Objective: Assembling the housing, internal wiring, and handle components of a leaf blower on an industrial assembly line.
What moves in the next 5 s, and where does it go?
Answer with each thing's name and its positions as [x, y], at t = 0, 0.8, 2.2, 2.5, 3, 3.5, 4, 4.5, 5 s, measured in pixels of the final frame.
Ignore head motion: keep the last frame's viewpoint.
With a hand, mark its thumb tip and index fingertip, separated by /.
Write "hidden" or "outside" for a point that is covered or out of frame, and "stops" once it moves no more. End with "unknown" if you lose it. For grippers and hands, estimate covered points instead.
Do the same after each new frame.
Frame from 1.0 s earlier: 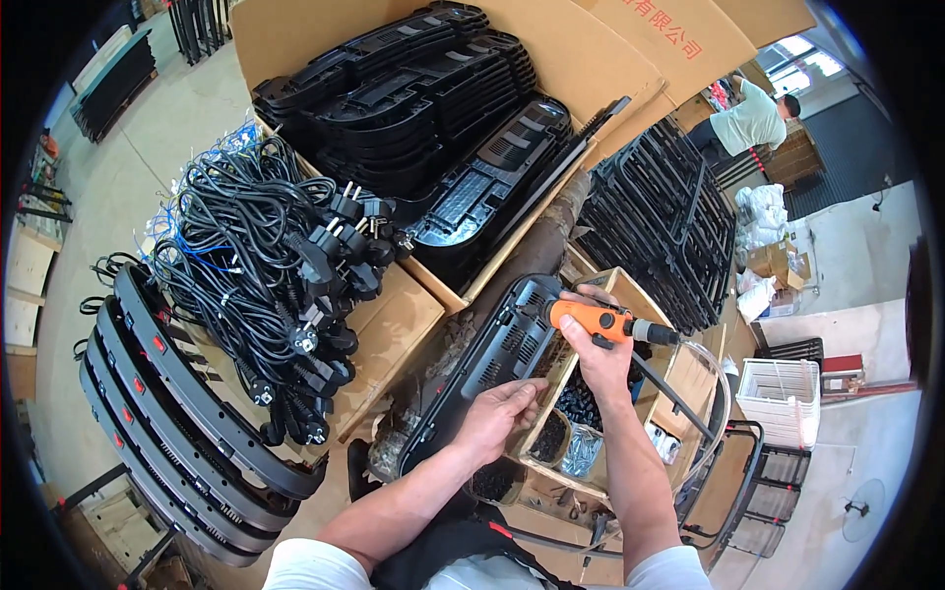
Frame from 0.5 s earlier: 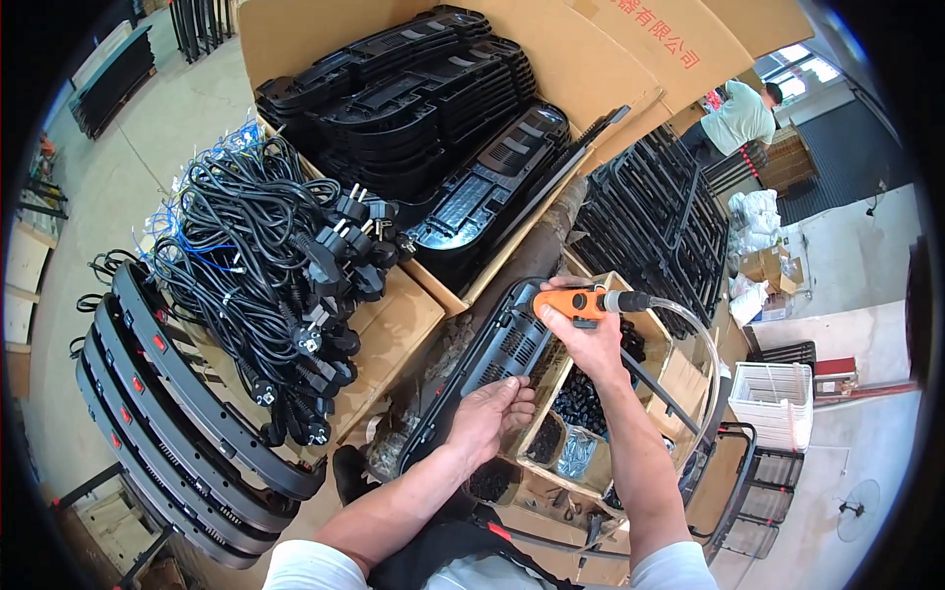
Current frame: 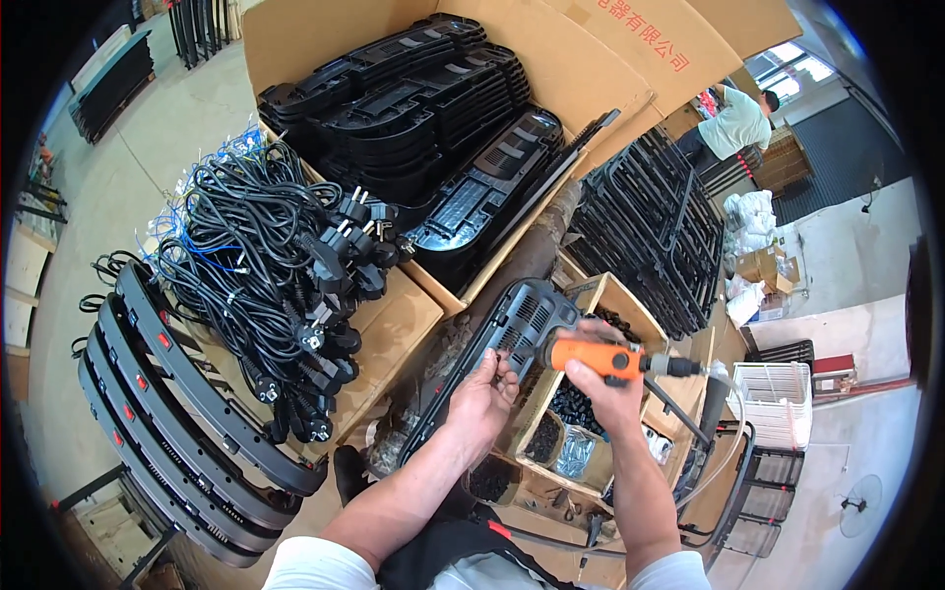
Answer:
orange pneumatic screwdriver: [602, 358] [586, 353] [575, 377] [567, 459] [557, 469] [529, 449] [518, 442] [499, 441] [529, 482]
left hand: [487, 351]/[503, 353] [511, 365]/[523, 361] [476, 432]/[488, 431] [451, 426]/[464, 428] [451, 438]/[463, 432] [460, 457]/[472, 446] [453, 466]/[467, 461] [444, 455]/[460, 456] [433, 444]/[449, 442]
right hand: [566, 364]/[581, 324] [557, 356]/[574, 322] [543, 387]/[560, 344] [537, 467]/[552, 421] [529, 479]/[544, 433] [499, 457]/[516, 413] [488, 450]/[504, 407] [467, 448]/[474, 420] [500, 490]/[514, 444]

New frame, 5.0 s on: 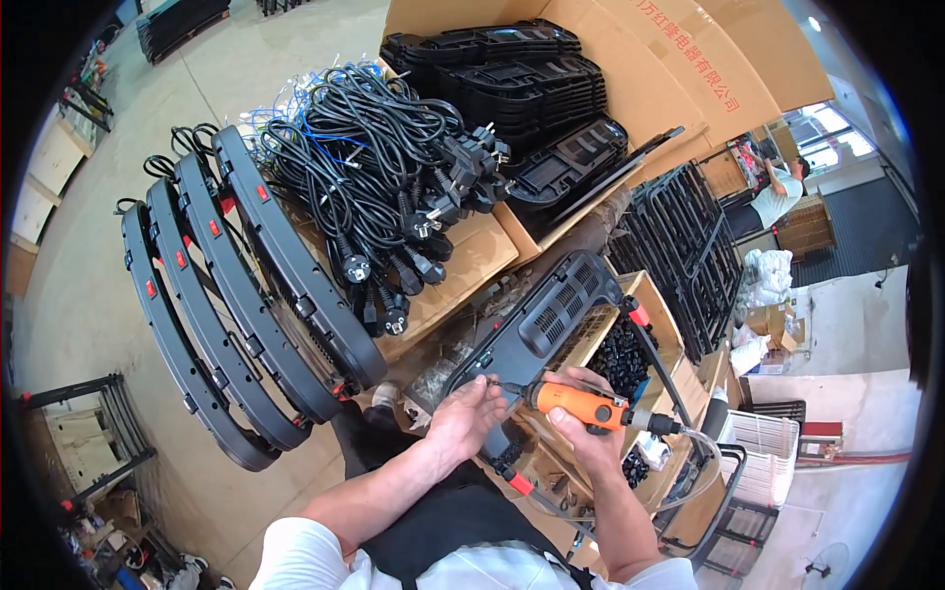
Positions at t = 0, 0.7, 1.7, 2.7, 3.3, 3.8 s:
orange pneumatic screwdriver: [583, 406] [558, 396] [626, 518] [543, 483] stops
black vented housing with tubular handle frame: [529, 332] [529, 332] [519, 336] [494, 319] [510, 321] [496, 147]
left hand: [480, 378]/[493, 381] [479, 378]/[492, 371] [474, 392]/[485, 388] [478, 455]/[464, 453] [518, 450]/[511, 453] [397, 526]/[405, 522]
right hand: [553, 413]/[571, 373] [530, 404]/[548, 365] [606, 529]/[616, 506] [521, 535]/[512, 538] [663, 348]/[659, 358] [840, 459]/[839, 436]

